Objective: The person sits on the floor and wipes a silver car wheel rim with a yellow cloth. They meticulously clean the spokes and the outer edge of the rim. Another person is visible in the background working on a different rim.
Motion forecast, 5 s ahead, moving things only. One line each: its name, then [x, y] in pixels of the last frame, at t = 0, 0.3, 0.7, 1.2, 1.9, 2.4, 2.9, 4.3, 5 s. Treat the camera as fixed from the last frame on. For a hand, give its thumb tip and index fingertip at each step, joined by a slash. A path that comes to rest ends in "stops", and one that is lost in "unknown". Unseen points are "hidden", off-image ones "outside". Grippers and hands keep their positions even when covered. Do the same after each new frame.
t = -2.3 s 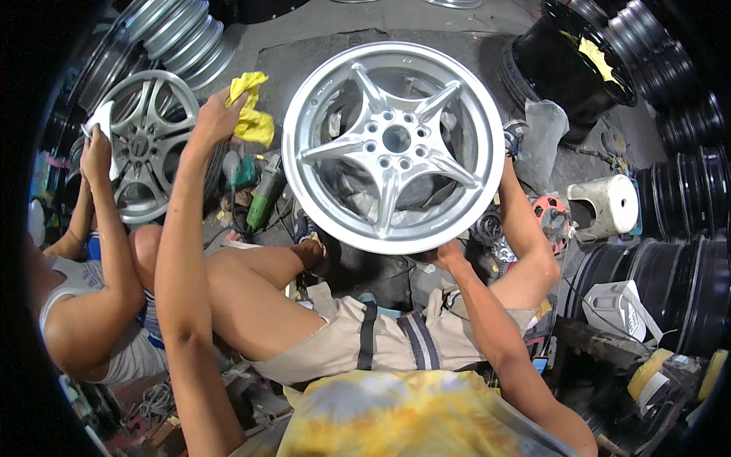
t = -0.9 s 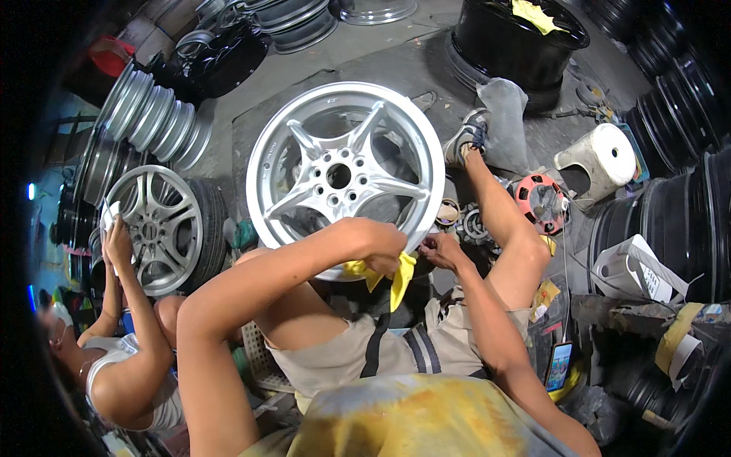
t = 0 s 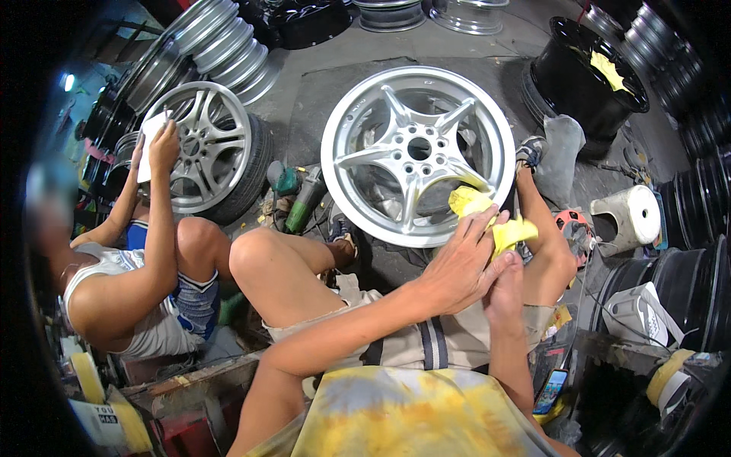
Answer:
yellow cloth: [491, 219] [459, 240] [389, 210] [456, 152] [412, 219] [310, 156] [359, 97] stops
small black sanding pad: hidden hidden [476, 248] [491, 253] [525, 239] [478, 228] [420, 163] hidden hidden
left hand: [503, 248]/[505, 226] [467, 253]/[457, 245] [397, 165]/[389, 171] [471, 99]/[467, 89] [404, 206]/[408, 210] [290, 133]/[284, 125] [366, 104]/[351, 106] stops
right hand: [495, 245]/[492, 231] [456, 263]/[457, 249] [476, 249]/[477, 243] [493, 250]/[495, 249] [530, 231]/[525, 228] [473, 230]/[477, 222] [420, 171]/[418, 162] [416, 155]/[413, 149] [414, 158]/[413, 151]

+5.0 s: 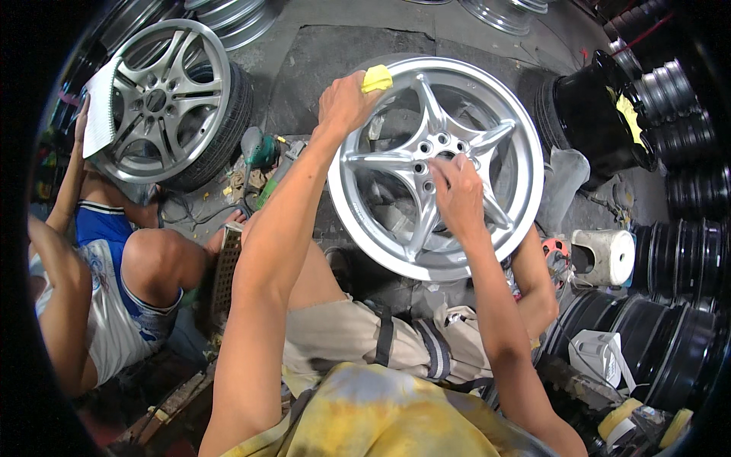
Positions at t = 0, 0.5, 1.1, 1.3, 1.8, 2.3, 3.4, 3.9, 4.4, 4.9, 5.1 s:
yellow cloth: [376, 79] [377, 77] [377, 79] [377, 78] [370, 56] [418, 112] [518, 211] [454, 172] stops
small black sanding pad: hidden hidden hidden hidden [445, 193] [508, 218] [566, 238] [543, 182] [540, 157] hidden hidden
left hand: [384, 88]/[363, 85] [386, 89]/[365, 85] [384, 90]/[365, 85] [385, 88]/[365, 84] [374, 72]/[360, 52] [424, 185]/[430, 159] [498, 262]/[507, 253] [497, 152]/[488, 124] [491, 155]/[480, 129] stops
right hand: [435, 170]/[435, 161] [437, 168]/[436, 160] [441, 160]/[442, 154] [444, 160]/[443, 153] [447, 192]/[445, 184] [508, 212]/[510, 213] [564, 231]/[564, 229] [539, 180]/[543, 178] [539, 160]/[541, 158] [537, 173]/[537, 165] [537, 167]/[538, 159]

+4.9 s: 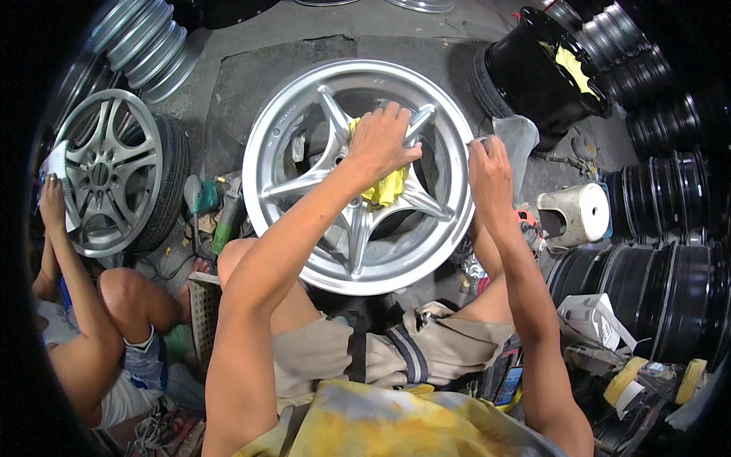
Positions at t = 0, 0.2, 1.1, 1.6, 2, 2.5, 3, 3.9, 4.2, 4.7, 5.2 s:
yellow cloth: [384, 181] [386, 178] [381, 180] [383, 178] [382, 172] [366, 140] [322, 101] [248, 88] [263, 72] [292, 83] [294, 83]
small black sanding pad: hidden hidden hidden hidden hidden hidden [505, 236] [466, 235] [445, 233] [426, 173] [439, 170]
left hand: [417, 146]/[401, 121] [419, 146]/[402, 119] [414, 146]/[399, 120] [417, 143]/[401, 118] [419, 127]/[403, 110] [361, 82]/[349, 70] [299, 76]/[274, 78] [204, 64]/[200, 79] [296, 73]/[272, 77] [322, 87]/[291, 77] [324, 87]/[293, 77]
right hand: [474, 152]/[472, 144] [473, 145]/[471, 137] [459, 130]/[460, 124] [472, 201]/[475, 203] [447, 281]/[449, 273] [467, 255]/[455, 245] [500, 234]/[499, 225] [466, 236]/[472, 234] [436, 229]/[444, 234] [425, 179]/[426, 168] [422, 163]/[431, 165]

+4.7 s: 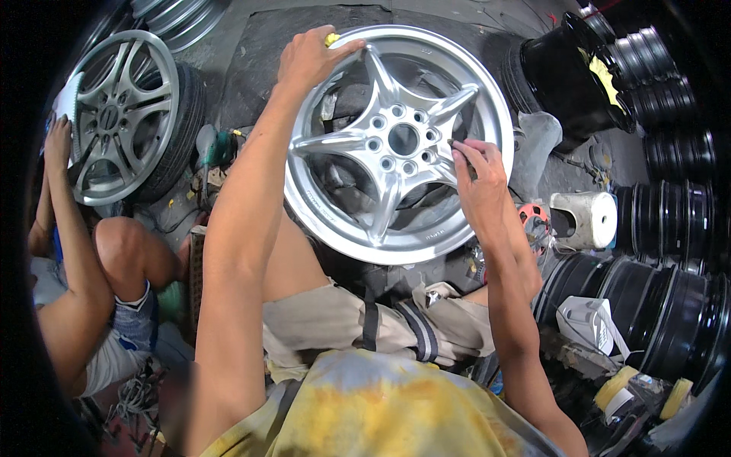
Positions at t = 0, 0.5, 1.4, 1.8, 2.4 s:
small black sanding pad: [459, 149] [470, 149] [463, 147] [464, 136] [465, 132]
right hand: [457, 155]/[460, 144] [455, 139]/[462, 143] [451, 133]/[462, 143] [450, 128]/[461, 139] [451, 126]/[462, 137]

